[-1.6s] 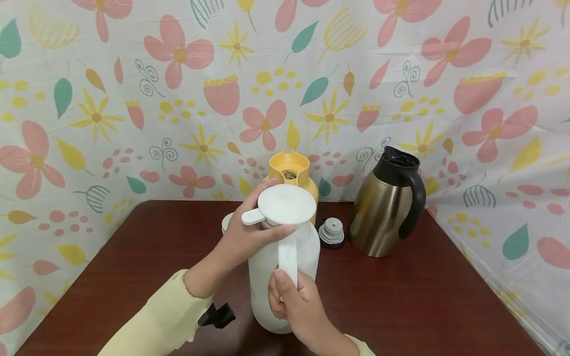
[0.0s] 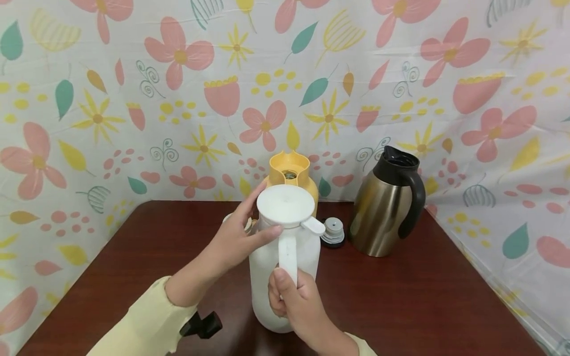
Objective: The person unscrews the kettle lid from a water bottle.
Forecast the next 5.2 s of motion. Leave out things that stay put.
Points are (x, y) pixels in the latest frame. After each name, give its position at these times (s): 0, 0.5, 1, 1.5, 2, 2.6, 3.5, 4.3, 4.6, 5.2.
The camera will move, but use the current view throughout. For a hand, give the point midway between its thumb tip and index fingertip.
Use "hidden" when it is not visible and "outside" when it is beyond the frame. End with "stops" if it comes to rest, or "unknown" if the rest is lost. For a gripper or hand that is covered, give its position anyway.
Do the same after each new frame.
white thermos jug: (284, 268) (284, 269) (285, 268) (285, 269) (285, 268) (284, 267) (282, 267) (272, 261) (252, 256) (214, 236)
white screw lid: (286, 206) (286, 205) (286, 205) (286, 205) (286, 204) (282, 199) (254, 182) (187, 243) (165, 255) (143, 260)
left hand: (284, 199) (296, 201) (293, 203) (294, 197) (297, 202) (294, 196) (265, 174) (200, 239) (181, 251) (152, 259)
right hand: (286, 285) (287, 284) (285, 285) (287, 285) (287, 285) (289, 281) (290, 284) (292, 275) (276, 268) (228, 241)

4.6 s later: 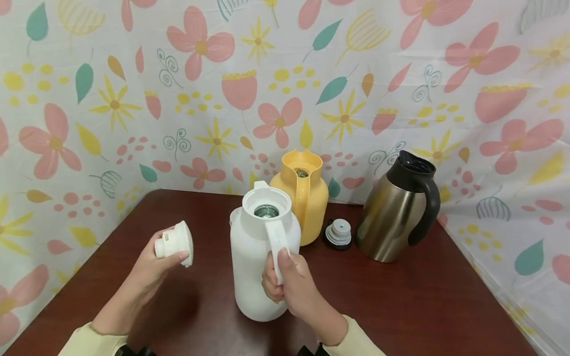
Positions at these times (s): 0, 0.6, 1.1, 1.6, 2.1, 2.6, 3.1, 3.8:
white thermos jug: (265, 253) (227, 230) (212, 218) (205, 208) (205, 207) (199, 195) (197, 189) (196, 185)
white screw lid: (176, 244) (153, 247) (161, 236) (164, 229) (167, 226) (164, 221) (165, 213) (167, 210)
left hand: (192, 242) (162, 247) (172, 237) (177, 231) (180, 228) (173, 224) (172, 217) (174, 214)
right hand: (288, 267) (241, 237) (217, 220) (205, 208) (207, 229) (198, 216) (193, 209) (188, 200)

